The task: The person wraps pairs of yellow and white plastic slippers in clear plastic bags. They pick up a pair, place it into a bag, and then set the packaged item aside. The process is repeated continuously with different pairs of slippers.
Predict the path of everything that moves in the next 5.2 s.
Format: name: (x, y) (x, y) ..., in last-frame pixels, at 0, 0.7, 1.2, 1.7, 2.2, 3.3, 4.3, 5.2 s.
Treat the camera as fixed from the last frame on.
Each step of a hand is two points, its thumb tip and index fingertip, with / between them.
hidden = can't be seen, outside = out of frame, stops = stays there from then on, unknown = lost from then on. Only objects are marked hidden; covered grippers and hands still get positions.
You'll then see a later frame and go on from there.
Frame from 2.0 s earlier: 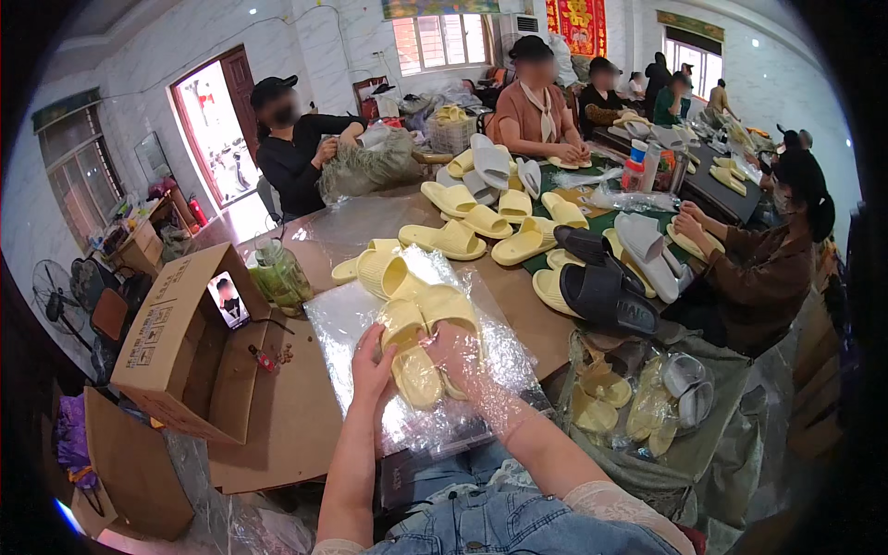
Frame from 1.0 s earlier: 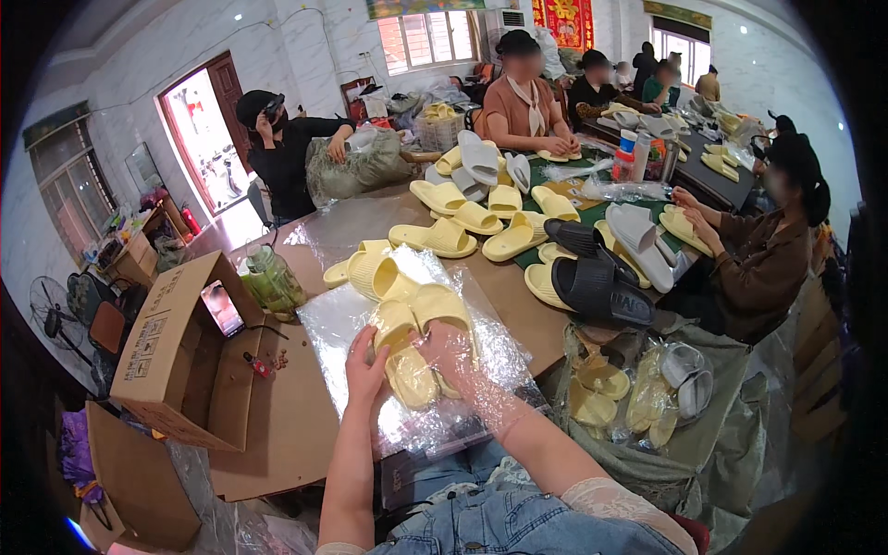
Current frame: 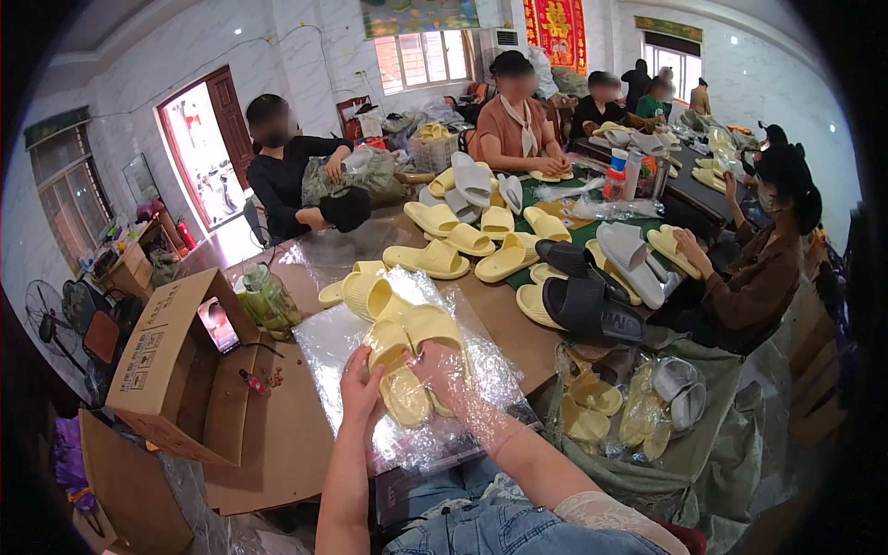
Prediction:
right hand: (405, 355)/(426, 357) (405, 354)/(426, 356) (405, 354)/(424, 358) (406, 354)/(425, 356) (406, 353)/(425, 357) (408, 354)/(428, 355) (428, 433)/(430, 396) (405, 358)/(428, 357)

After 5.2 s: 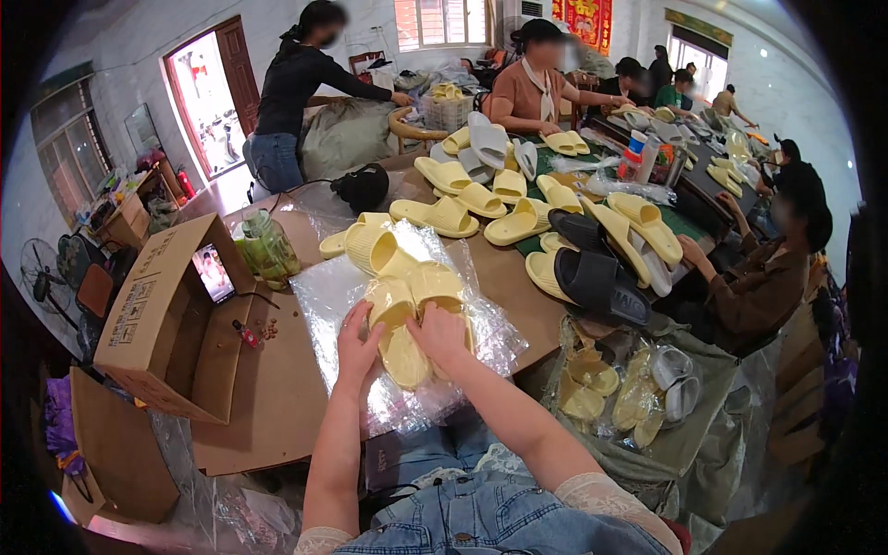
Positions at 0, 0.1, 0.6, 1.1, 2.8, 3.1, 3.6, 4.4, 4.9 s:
pair of yellow slippers in a clear bag: (415, 321) (416, 321) (419, 321) (419, 322) (667, 385) (628, 379) (626, 367) (617, 370) (617, 370)
pair of black slippers: (595, 268) (595, 268) (595, 268) (595, 268) (595, 268) (595, 268) (595, 268) (564, 252) (446, 324)
left hand: (379, 327)/(370, 304) (379, 328)/(370, 305) (378, 327)/(369, 304) (379, 326)/(370, 305) (367, 321)/(363, 311) (361, 323)/(357, 314) (371, 326)/(364, 314) (379, 329)/(372, 315) (380, 330)/(374, 315)
right hand: (406, 317)/(429, 317) (407, 318)/(427, 318) (408, 319)/(428, 317) (408, 319)/(428, 317) (654, 388)/(662, 386) (590, 370)/(599, 369) (612, 365)/(621, 371) (577, 248)/(577, 231) (441, 312)/(456, 298)

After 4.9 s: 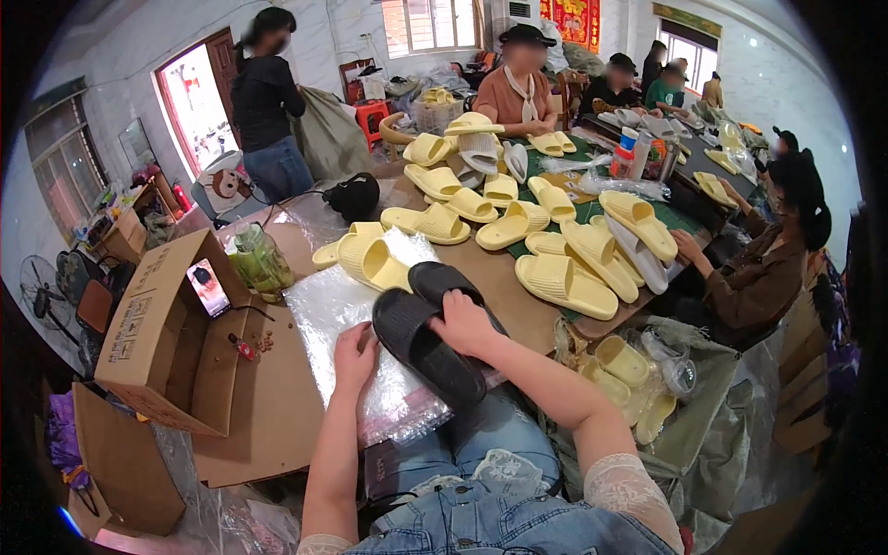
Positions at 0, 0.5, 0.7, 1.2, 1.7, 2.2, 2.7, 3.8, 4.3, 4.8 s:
pair of black slippers: (438, 330) (451, 331) (463, 336) (463, 336) (462, 335) (462, 337) (462, 337) (463, 335) (477, 332) (547, 358)
right hand: (433, 318)/(448, 304) (448, 320)/(463, 320) (463, 324)/(477, 326) (463, 323)/(478, 324) (462, 324)/(476, 325) (462, 323)/(477, 324) (462, 323)/(477, 325) (462, 322)/(478, 326) (488, 328)/(497, 324) (557, 366)/(552, 355)

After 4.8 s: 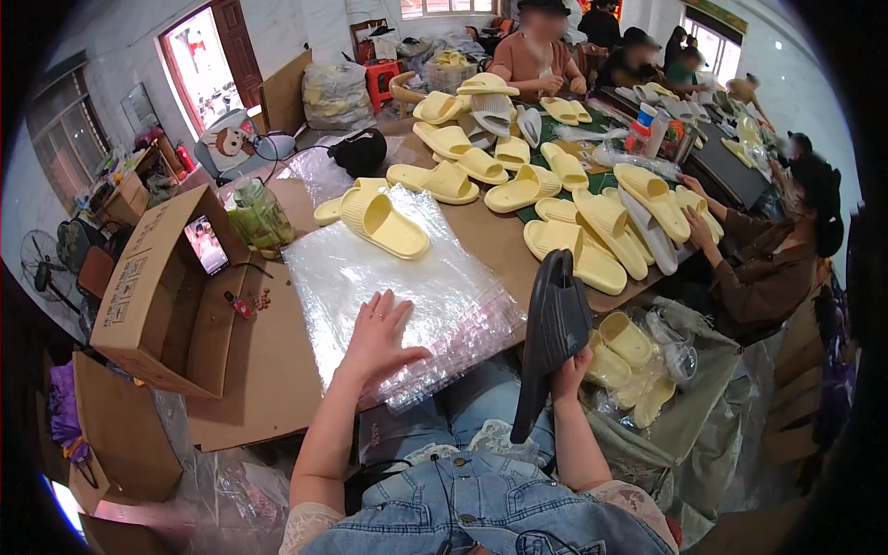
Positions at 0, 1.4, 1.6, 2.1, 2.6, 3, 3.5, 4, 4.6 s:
pair of black slippers: (554, 330) (513, 347) (524, 345) (498, 357) (473, 371) (440, 351) (484, 341) (469, 331) (428, 303)
clear plastic bag: (400, 298) (399, 304) (402, 307) (385, 313) (391, 308) (386, 305) (420, 294) (461, 320) (440, 317)
left hand: (426, 356)/(406, 303) (433, 349)/(420, 306) (416, 356)/(405, 322) (392, 318)/(394, 311) (414, 325)/(418, 315) (423, 339)/(428, 326) (457, 387)/(478, 371) (457, 375)/(471, 361) (460, 397)/(475, 383)
right hand: (563, 339)/(558, 327) (530, 355)/(530, 337) (541, 351)/(540, 336) (515, 374)/(522, 352) (482, 364)/(495, 353) (436, 344)/(450, 339) (496, 370)/(512, 362) (475, 327)/(491, 325) (416, 296)/(432, 286)

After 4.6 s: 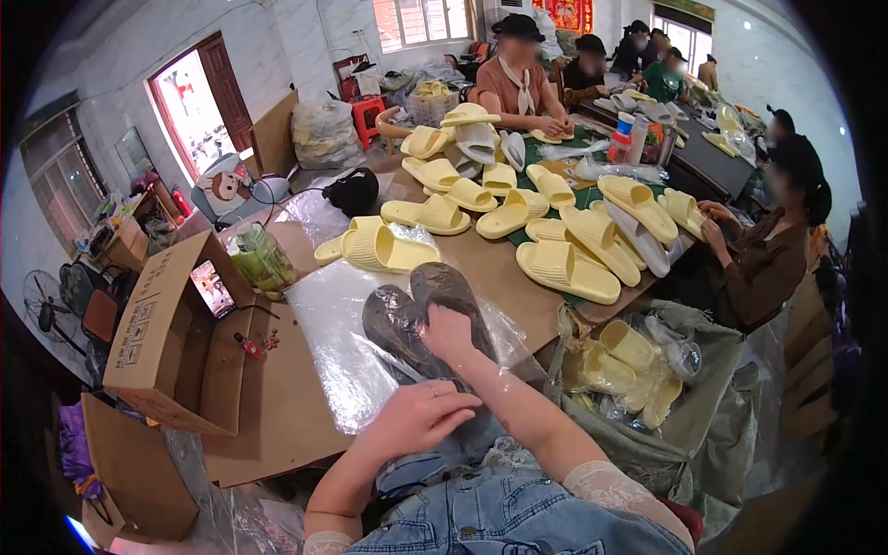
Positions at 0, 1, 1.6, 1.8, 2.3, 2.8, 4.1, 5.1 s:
left hand: (466, 416)/(479, 402) (397, 337)/(385, 313) unknown
right hand: (416, 326)/(431, 315) (416, 329)/(433, 321) (416, 329)/(433, 321) (416, 327)/(433, 320) (415, 328)/(434, 320) (414, 328)/(432, 319) (416, 329)/(434, 321) (453, 444)/(444, 426)

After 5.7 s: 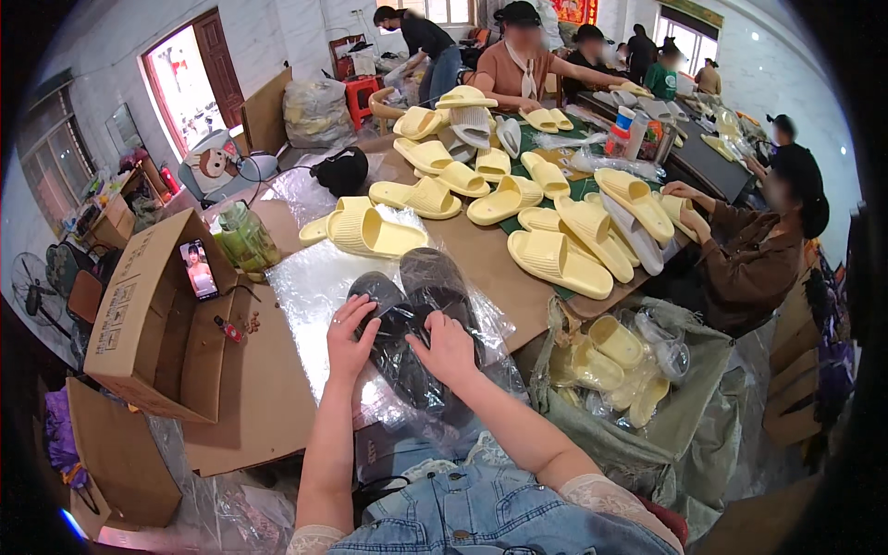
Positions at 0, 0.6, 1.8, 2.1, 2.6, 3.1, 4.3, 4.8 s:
pair of black slippers: (416, 326) (417, 330) (644, 386) (620, 372) (598, 380) (570, 380) (576, 393) hidden
clear plastic bag: (425, 334) (426, 339) (649, 390) (626, 375) (601, 381) (571, 380) (577, 393) hidden
pair of yellow slippers: (615, 221) (615, 221) (615, 221) (615, 221) (615, 221) (615, 221) (536, 193) (475, 285)
left hand: (377, 322)/(372, 305) (378, 325)/(374, 305) (350, 311)/(345, 302) (349, 313)/(343, 305) (353, 316)/(344, 305) (357, 319)/(348, 307) (363, 323)/(352, 308) (366, 322)/(355, 308)
right hand: (410, 339)/(431, 324) (405, 317)/(419, 314) (654, 364)/(662, 357) (617, 360)/(620, 352) (596, 412)/(599, 405) (546, 414)/(547, 410) (525, 214)/(536, 216) (455, 309)/(465, 306)

